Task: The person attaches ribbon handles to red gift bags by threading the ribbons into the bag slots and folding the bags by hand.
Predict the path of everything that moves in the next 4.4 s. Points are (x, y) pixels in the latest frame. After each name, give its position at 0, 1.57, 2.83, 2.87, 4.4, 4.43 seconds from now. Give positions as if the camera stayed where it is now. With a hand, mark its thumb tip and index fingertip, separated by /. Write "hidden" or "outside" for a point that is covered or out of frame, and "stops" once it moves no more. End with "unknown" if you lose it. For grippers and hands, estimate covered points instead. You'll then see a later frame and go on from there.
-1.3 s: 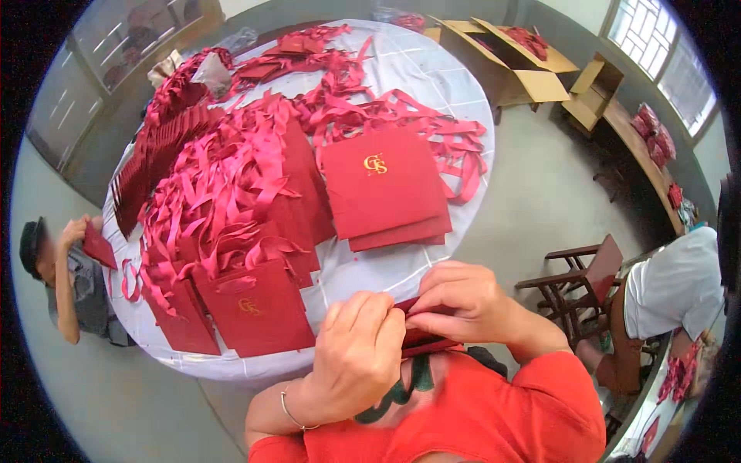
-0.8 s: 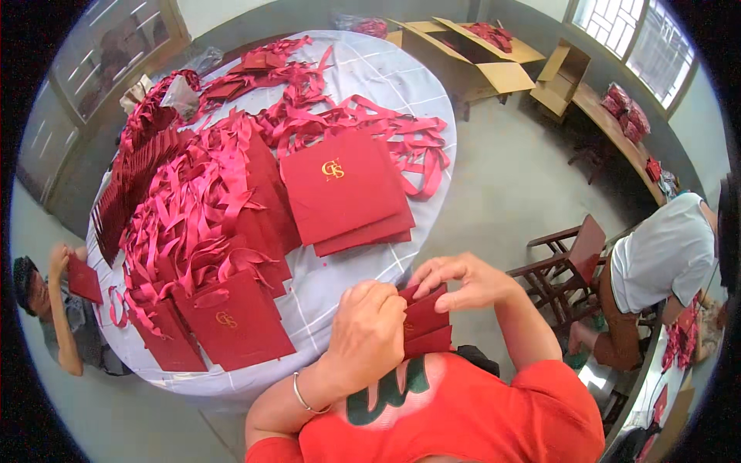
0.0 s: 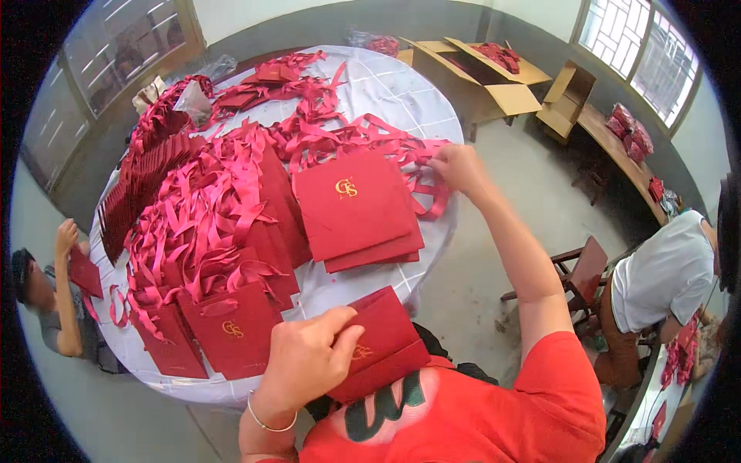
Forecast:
red paper gift bag with gold logo: (373, 345) (359, 357) (373, 369) (372, 369) (367, 365) (367, 364)
pink satin ribbon: (435, 174) (410, 259) (420, 265) (421, 265) (416, 280) (417, 279)
left hand: (360, 328)/(353, 319) (344, 330)/(345, 317) (361, 349)/(367, 331) (360, 350)/(366, 333) (360, 340)/(359, 327) (360, 339)/(359, 327)
right hand: (431, 163)/(438, 161) (404, 291)/(404, 284) (374, 319)/(373, 312) (373, 321)/(372, 314) (377, 330)/(381, 330) (376, 329)/(380, 329)

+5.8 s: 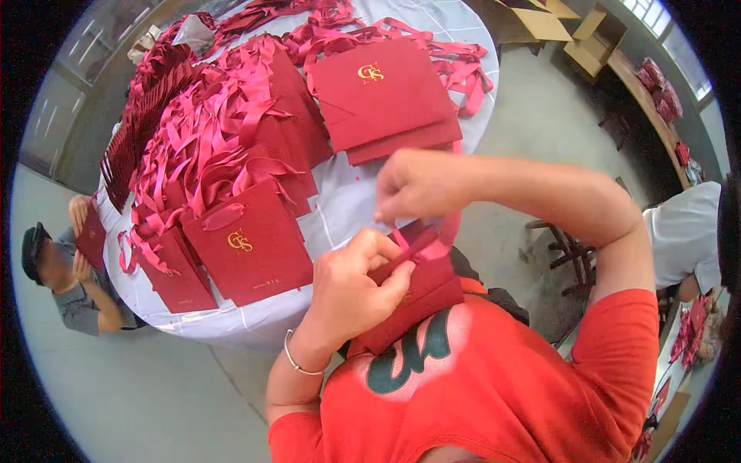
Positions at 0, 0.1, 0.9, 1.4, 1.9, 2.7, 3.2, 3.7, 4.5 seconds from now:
red paper gift bag with gold logo: (408, 289) (407, 289) (400, 286) (401, 272) (401, 279) (403, 283) (404, 283) (407, 285) (400, 279)
pink satin ribbon: (450, 227) (447, 226) (440, 222) (468, 195) (465, 197) (390, 223) (384, 224) stops
left hand: (404, 262)/(389, 255) (405, 265)/(391, 259) (401, 247)/(394, 239) (383, 227)/(376, 225) (366, 240)/(366, 219) (358, 256)/(366, 240) (368, 263)/(377, 262) (371, 274)/(381, 270) (373, 270)/(366, 266)
right hand: (380, 227)/(393, 224) (367, 212)/(381, 208) (441, 244)/(421, 194) (531, 185)/(527, 170) (559, 152)/(542, 137) (409, 232)/(410, 222) (411, 238)/(415, 226) (407, 240)/(413, 230) (408, 243)/(392, 226)

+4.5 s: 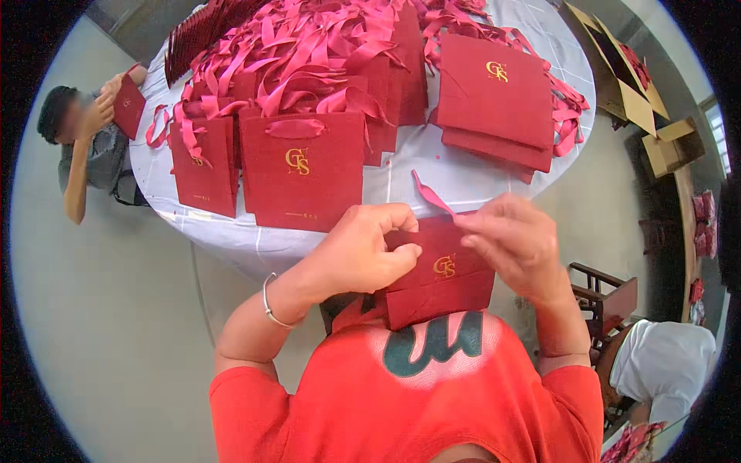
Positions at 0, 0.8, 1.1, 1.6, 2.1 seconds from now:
pink satin ribbon: (449, 212) (447, 212) (451, 216) (454, 217) (431, 197)
left hand: (417, 252)/(412, 244) (400, 253)/(414, 239) (401, 253)/(415, 241) (404, 247)/(415, 241) (399, 254)/(413, 250)
right hand: (465, 243)/(462, 219) (432, 263)/(431, 252) (433, 263)/(432, 257) (429, 260)/(430, 256) (425, 250)/(434, 238)

